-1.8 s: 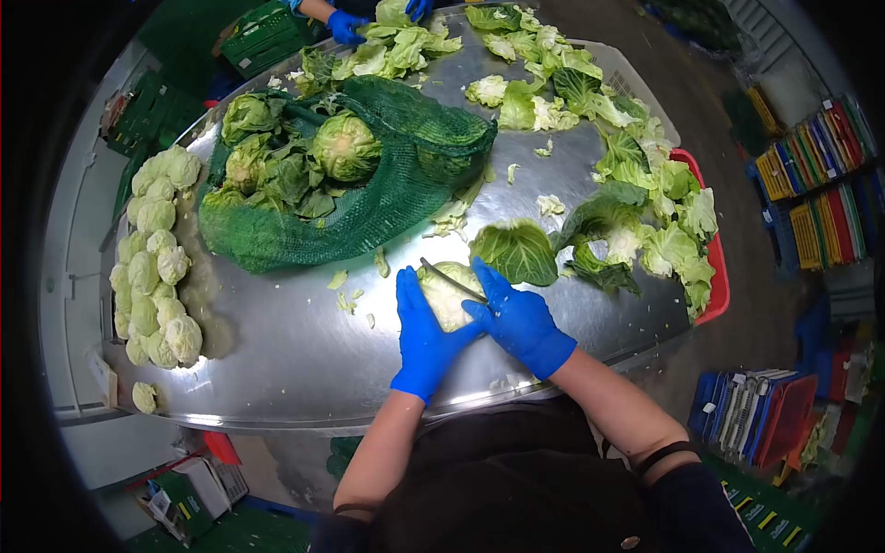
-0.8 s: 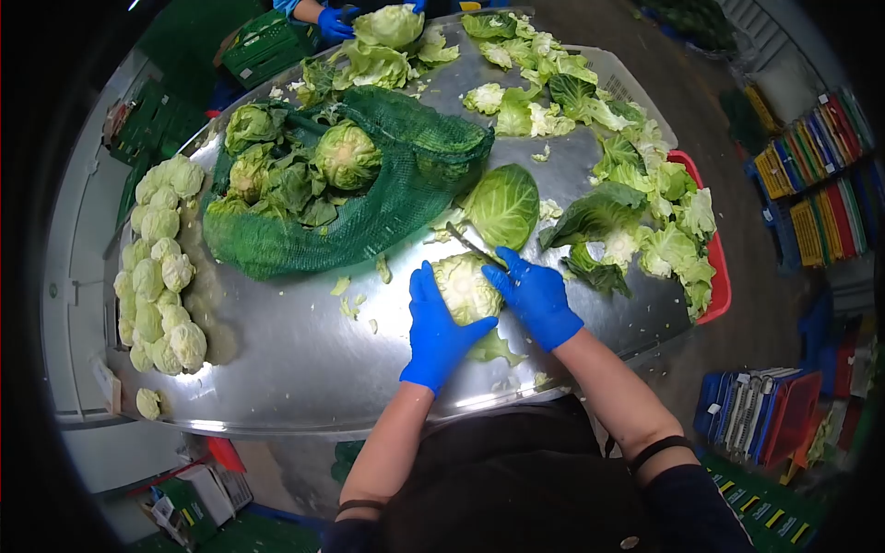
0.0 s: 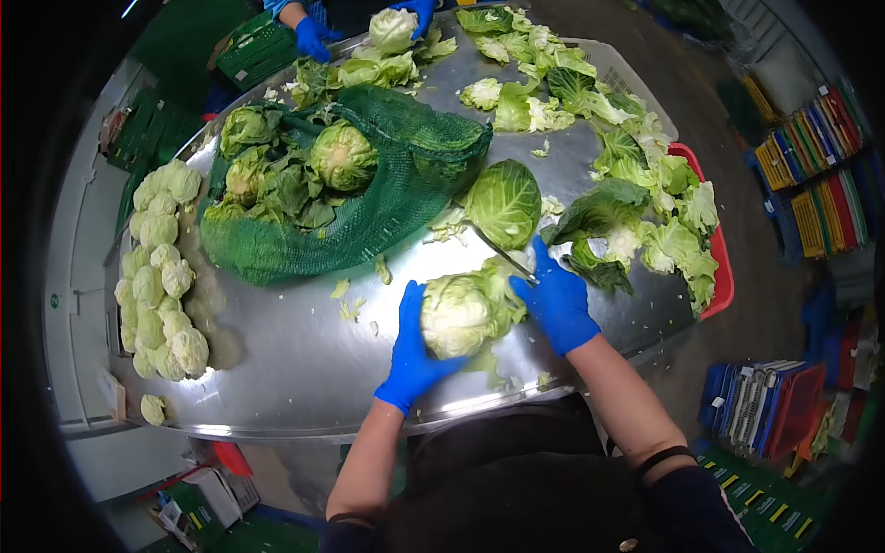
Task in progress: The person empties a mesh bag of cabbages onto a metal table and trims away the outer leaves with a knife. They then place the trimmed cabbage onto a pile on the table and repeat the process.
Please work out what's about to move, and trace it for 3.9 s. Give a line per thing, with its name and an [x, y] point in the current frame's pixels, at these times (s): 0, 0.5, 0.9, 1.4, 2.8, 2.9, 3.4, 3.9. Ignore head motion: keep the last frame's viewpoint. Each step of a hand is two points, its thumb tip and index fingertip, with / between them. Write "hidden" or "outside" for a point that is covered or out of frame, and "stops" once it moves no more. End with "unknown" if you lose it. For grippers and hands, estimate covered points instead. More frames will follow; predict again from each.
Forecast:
kitchen knife: [506, 257] [533, 262] [471, 286] hidden [508, 260] [462, 276] [495, 289] hidden
pale green cabbage: [458, 317] [468, 296] [472, 297] [464, 329] [470, 314] [476, 317] [472, 335] [447, 342]
pale loose cabbage leaves: hidden hidden hidden [522, 297] [558, 278] stops
left hand: [466, 355]/[419, 286] [490, 332]/[429, 288] [482, 333]/[437, 271] [468, 368]/[433, 304] [486, 343]/[436, 292] [496, 334]/[440, 283] [485, 375]/[432, 325] [462, 353]/[409, 314]
right hand: [510, 288]/[530, 246] [514, 282]/[526, 279] [491, 302]/[496, 261] [534, 272]/[550, 256] [513, 287]/[537, 244] [481, 304]/[485, 244] [472, 325]/[472, 261] [479, 320]/[481, 279]

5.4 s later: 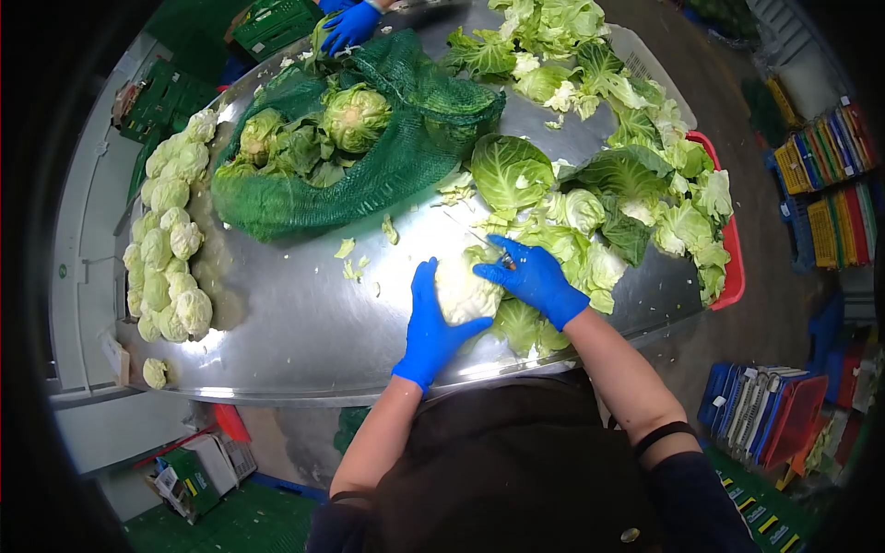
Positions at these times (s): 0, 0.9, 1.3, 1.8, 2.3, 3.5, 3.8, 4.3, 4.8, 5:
kitchen knife: [492, 250] [492, 228] [466, 283] [477, 274] hidden [533, 225] [490, 307] [445, 308] [352, 318] [327, 321]
pale green cabbage: [467, 288] [459, 290] [445, 301] [454, 309] [441, 319] [431, 337] [440, 330] [391, 339] [357, 345] [342, 351]
pale loose cabbage leaves: [567, 256] [567, 256] [567, 256] [567, 256] [567, 256] [532, 280] [548, 258] stops
left hand: [488, 322]/[430, 262] [480, 321]/[425, 266] [460, 336]/[407, 273] [464, 347]/[423, 276] [463, 338]/[403, 294] [410, 353]/[406, 307] [413, 336]/[420, 299] [414, 357]/[390, 314] [299, 354]/[327, 328] [295, 353]/[320, 328]
right hand: [479, 278]/[485, 243] [489, 251]/[513, 252] [493, 295]/[508, 288] [465, 284]/[469, 266] [475, 255]/[483, 247] [537, 249]/[545, 234] [465, 325]/[453, 287] [418, 341]/[408, 287] [350, 332]/[343, 311] [315, 339]/[303, 319]

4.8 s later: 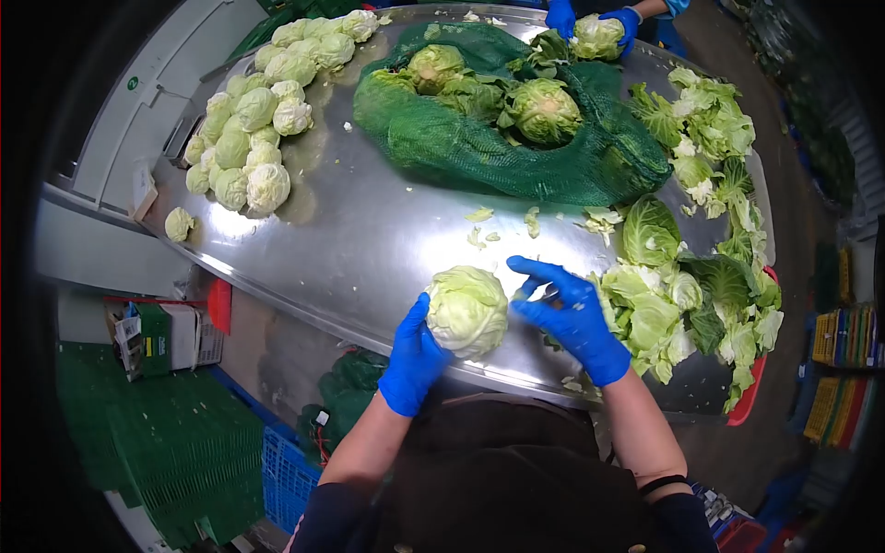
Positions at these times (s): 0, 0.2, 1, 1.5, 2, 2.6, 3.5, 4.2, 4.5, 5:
kitchen knife: [527, 289] [496, 278] [535, 236] [600, 265] [698, 309] [473, 122] [599, 281] [605, 346] [596, 335] [598, 314]
pale green cabbage: [466, 311] [454, 311] [225, 170] [234, 147] stops
large green cabbage: [423, 137] [423, 137] [423, 137] [423, 137] [423, 137] [428, 129] [560, 309] [568, 310] [575, 305] [578, 314]
green mesh bag: [519, 140] [519, 140] [519, 140] [519, 140] [508, 156] [511, 146] stops
pale loose cabbage leaves: [646, 312] [646, 312] [646, 312] [646, 312] [686, 316] [687, 333] stops
left hand: [421, 293]/[457, 282] [411, 289]/[443, 277] [200, 172]/[213, 155] [289, 62]/[302, 51] [440, 187]/[435, 190] [399, 123]/[403, 126] [520, 361]/[512, 323] [560, 345]/[540, 268] [567, 339]/[548, 264] [565, 353]/[551, 275]
right hand: [520, 301]/[515, 278] [470, 289]/[466, 263] [520, 264]/[522, 262] [576, 277]/[566, 282] [674, 315]/[668, 319] [453, 131]/[468, 129] [583, 296]/[586, 254] [602, 351]/[607, 346] [596, 345]/[599, 339] [591, 347]/[594, 349]

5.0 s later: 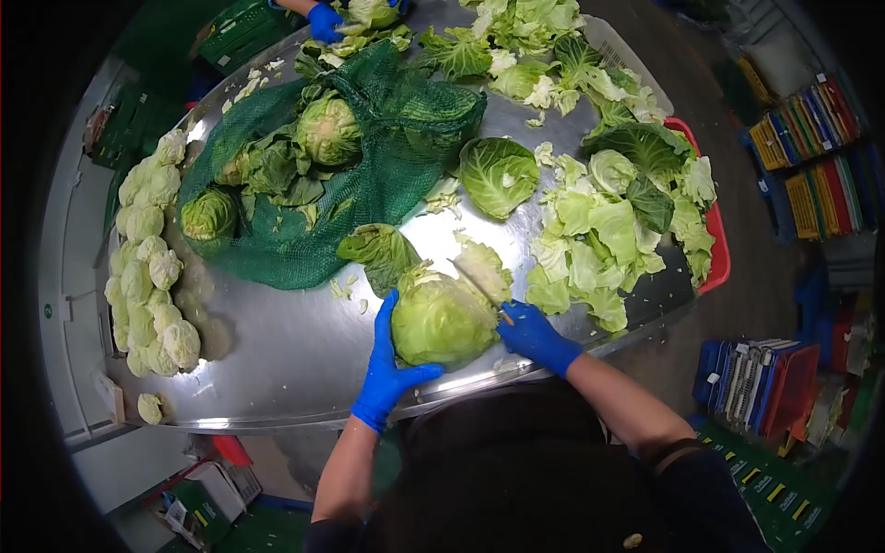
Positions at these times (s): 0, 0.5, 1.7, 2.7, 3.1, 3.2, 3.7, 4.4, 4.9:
kitchen knife: [483, 292] [520, 288] [461, 258] [514, 211] [498, 226] [494, 229] [471, 250] [522, 240] [505, 242]
large green cabbage: [442, 319] [458, 330] [438, 319] [467, 268] [489, 271] [486, 281] [470, 263] [484, 277] [496, 264]
cabbage stem-end slice: [483, 264] [576, 211] stops
left hand: [445, 368]/[397, 298] [462, 350]/[413, 300] [459, 361]/[387, 300] [487, 307]/[420, 230] [510, 313]/[450, 243] [510, 318]/[449, 247] [503, 298]/[423, 241] [476, 323]/[435, 243] [513, 300]/[454, 240]
right hand: [494, 328]/[500, 327] [510, 305]/[517, 266] [453, 266]/[464, 250] [514, 239]/[531, 216] [486, 225]/[497, 211] [493, 220]/[508, 205] [496, 267]/[502, 235] [504, 261]/[505, 220] [518, 237]/[527, 214]

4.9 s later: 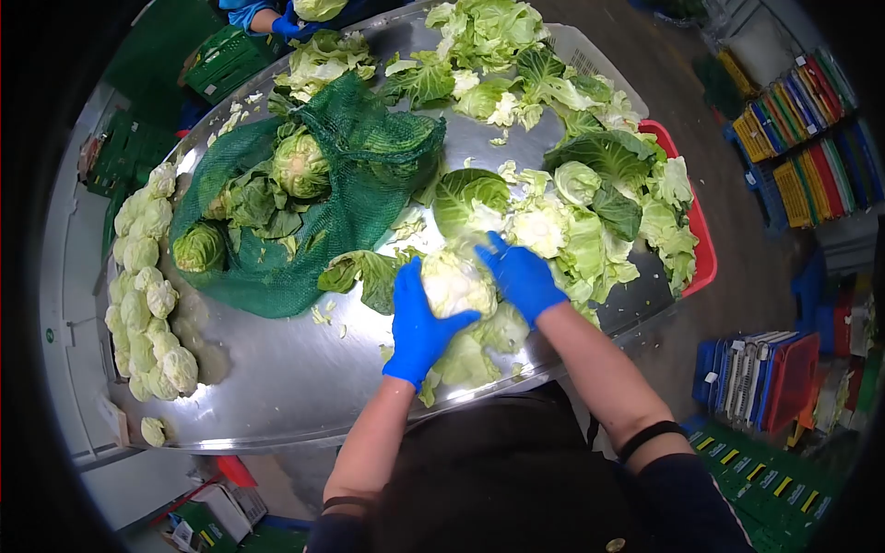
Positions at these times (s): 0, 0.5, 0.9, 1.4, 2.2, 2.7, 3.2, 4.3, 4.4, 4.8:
kitchen knife: [461, 265] [445, 268] [429, 272] [482, 262] [453, 295] [412, 287] [438, 261] [436, 290] [436, 302] [435, 303]
large green cabbage: [456, 286] [429, 319] [420, 295] [424, 312] [429, 323] [429, 338] [425, 347] [429, 347] [431, 347] [423, 357]
left hand: [474, 321]/[414, 267] [431, 360]/[392, 287] [450, 322]/[378, 283] [448, 350]/[381, 292] [446, 354]/[393, 299] [449, 358]/[390, 322] [442, 366]/[389, 323] [451, 369]/[397, 325] [451, 370]/[399, 324] [445, 381]/[399, 333]
right hand: [477, 259]/[488, 235] [441, 295]/[439, 249] [439, 297]/[456, 250] [470, 265]/[491, 260] [438, 307]/[448, 289] [421, 321]/[422, 269] [433, 283]/[441, 273] [450, 327]/[427, 290] [447, 330]/[424, 293] [437, 323]/[423, 300]

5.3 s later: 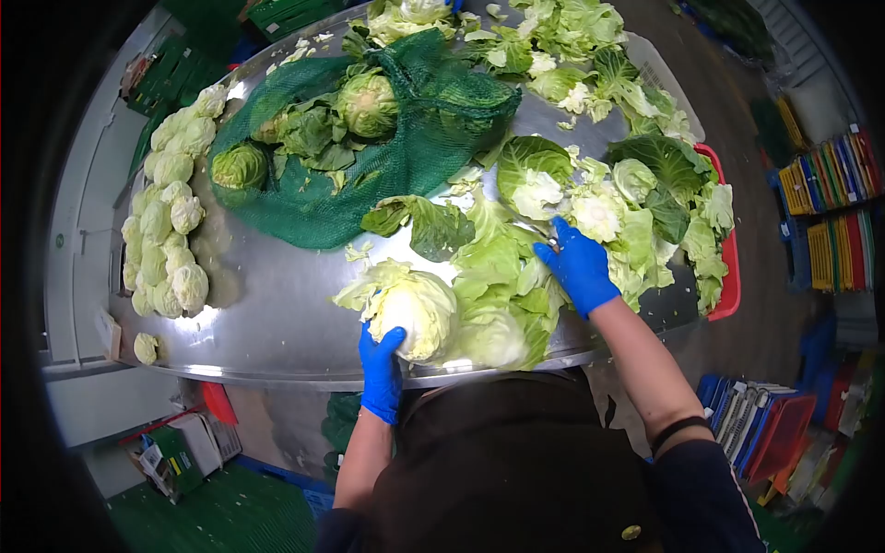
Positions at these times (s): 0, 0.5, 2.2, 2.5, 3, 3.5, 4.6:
kitchen knife: [532, 231] hidden [531, 175] [469, 216] [519, 247] [493, 247] [448, 277]
large green cabbage: [413, 315] [434, 310] [394, 300] [412, 329] [407, 336] [395, 325] [393, 310]
left hand: [404, 330]/[386, 299] [392, 306]/[410, 288] [382, 301]/[407, 272] [336, 326]/[394, 285] [333, 326]/[396, 289] [358, 316]/[382, 289] [334, 306]/[364, 272]
right hand: [530, 253]/[545, 222] [476, 286]/[478, 243] [494, 227]/[501, 209] [455, 269]/[461, 229] [488, 279]/[481, 206] [505, 305]/[504, 273] [433, 313]/[418, 263]

